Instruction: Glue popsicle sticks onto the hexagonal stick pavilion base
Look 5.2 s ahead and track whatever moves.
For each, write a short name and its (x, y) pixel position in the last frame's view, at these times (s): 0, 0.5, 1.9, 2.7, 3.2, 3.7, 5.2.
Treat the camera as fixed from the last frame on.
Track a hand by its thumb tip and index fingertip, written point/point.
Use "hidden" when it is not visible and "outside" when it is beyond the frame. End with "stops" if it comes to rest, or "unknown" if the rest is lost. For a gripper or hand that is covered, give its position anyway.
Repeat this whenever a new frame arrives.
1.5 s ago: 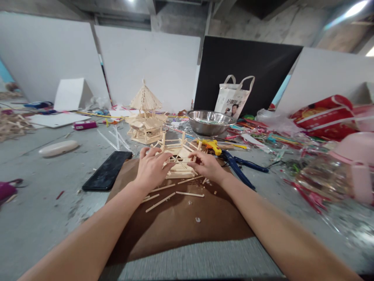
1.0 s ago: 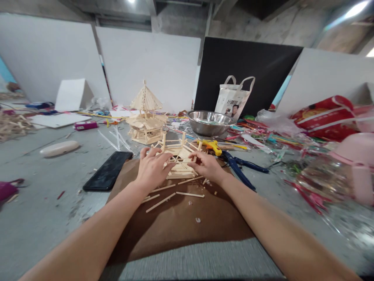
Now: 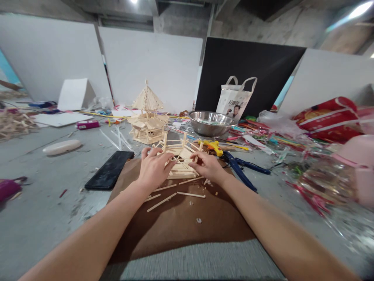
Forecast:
left hand: (174, 161)/(173, 157) (175, 162)/(174, 157) (157, 146)/(160, 147) (166, 180)/(158, 177) (163, 172)/(157, 173) (155, 165)/(152, 165) (147, 146)/(143, 158)
right hand: (189, 164)/(190, 159) (189, 164)/(190, 159) (196, 156)/(193, 152) (204, 150)/(208, 146) (202, 155)/(201, 150) (198, 157)/(200, 159) (204, 148)/(201, 153)

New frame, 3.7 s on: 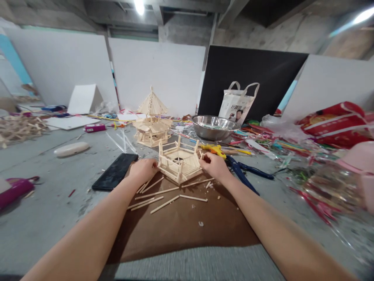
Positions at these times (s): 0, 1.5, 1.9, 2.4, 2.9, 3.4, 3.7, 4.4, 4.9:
thin wooden stick: (165, 205) (165, 205) (165, 205) (165, 205) (165, 205) (165, 205) (167, 203) (185, 169) (185, 168)
left hand: (159, 168)/(155, 168) (151, 150)/(147, 161) (151, 151)/(153, 151) (162, 160)/(166, 159) (150, 144)/(151, 147) (147, 142)/(148, 144) (149, 144)/(150, 146) (177, 175)/(177, 161) (177, 170)/(174, 167)
right hand: (200, 160)/(202, 163) (206, 152)/(204, 157) (189, 166)/(186, 165) (185, 188)/(186, 190) (187, 188)/(183, 187) (178, 196)/(174, 196) (178, 196)/(180, 198) (198, 169)/(194, 159) (197, 168)/(194, 156)

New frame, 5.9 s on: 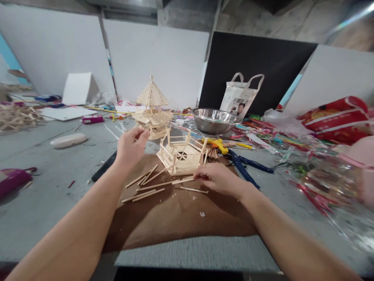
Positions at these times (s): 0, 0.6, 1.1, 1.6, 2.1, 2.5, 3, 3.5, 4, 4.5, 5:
thin wooden stick: (149, 175) (149, 175) (152, 175) (154, 143) (187, 162) stops
left hand: (147, 131)/(149, 136) (148, 172)/(145, 171) (153, 172)/(152, 173) (152, 147)/(150, 150) (186, 166)/(187, 164) (178, 168)/(176, 156) (178, 162)/(175, 161) stops
right hand: (199, 178)/(195, 180) (194, 190)/(193, 189) (189, 191)/(189, 189) (192, 175)/(189, 172) (195, 166)/(193, 166) (201, 160)/(199, 159) (200, 160)/(198, 159) (199, 159)/(197, 158) (198, 160)/(195, 159) unknown

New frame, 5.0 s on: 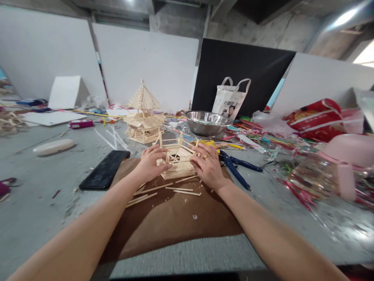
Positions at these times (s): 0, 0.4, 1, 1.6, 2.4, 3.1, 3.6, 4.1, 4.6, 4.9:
thin wooden stick: (180, 162) (180, 162) (181, 162) (179, 161) (182, 166) (181, 165) (182, 166) (183, 165) (187, 160) (187, 160)
left hand: (171, 165)/(167, 164) (170, 164)/(168, 164) (172, 163)/(167, 164) (170, 163)/(168, 163) (139, 139)/(143, 139) (149, 153)/(153, 150) (151, 154)/(154, 153) (151, 156)/(155, 154) (139, 140)/(144, 138) (176, 173)/(176, 151)
right hand: (192, 161)/(190, 160) (191, 161)/(190, 160) (192, 163)/(192, 151) (192, 162)/(190, 155) (189, 159)/(189, 156) (189, 160)/(188, 155) (189, 160)/(188, 155) (189, 158)/(190, 153) (201, 149)/(202, 147) (201, 150)/(202, 149)

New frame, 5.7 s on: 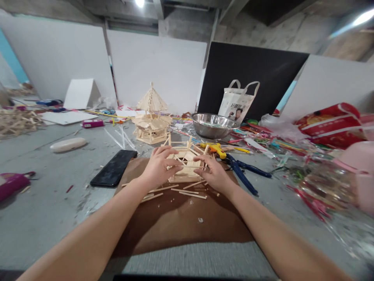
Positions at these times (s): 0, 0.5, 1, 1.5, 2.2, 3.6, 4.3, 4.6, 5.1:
left hand: (181, 167)/(182, 166) (179, 167)/(181, 156) (179, 169)/(176, 165) (178, 167)/(175, 166) (177, 165)/(174, 162) (169, 171)/(177, 160) (177, 167)/(175, 166) (177, 167)/(176, 165) (178, 171)/(175, 165)
right hand: (195, 169)/(194, 160) (196, 166)/(194, 167) (194, 166)/(191, 167) (195, 169)/(192, 159) (200, 164)/(197, 163) (196, 169)/(195, 168) (194, 167)/(193, 168) (196, 168)/(193, 163) (196, 167)/(194, 166)

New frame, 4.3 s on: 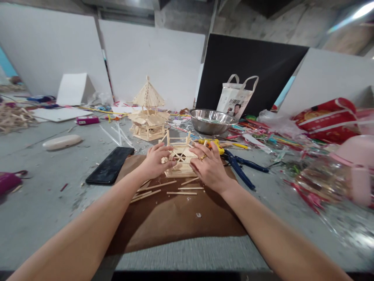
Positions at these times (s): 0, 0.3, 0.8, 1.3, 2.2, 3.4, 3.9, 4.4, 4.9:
thin wooden stick: (183, 162) (184, 162) (183, 162) (184, 162) (185, 161) (195, 170) (196, 169) hidden hidden
left hand: (175, 163)/(173, 162) (175, 164)/(174, 162) (176, 167)/(173, 162) (176, 164)/(174, 161) (176, 163)/(173, 163) (190, 174)/(192, 171) (194, 169)/(193, 176) (197, 185)/(198, 192) (194, 184)/(195, 190)
right hand: (192, 163)/(191, 164) (194, 164)/(192, 159) (194, 163)/(192, 162) (195, 163)/(193, 162) (195, 163)/(193, 162) (198, 172)/(195, 174) (230, 165)/(239, 164) (232, 167)/(241, 159) (237, 163)/(247, 159)

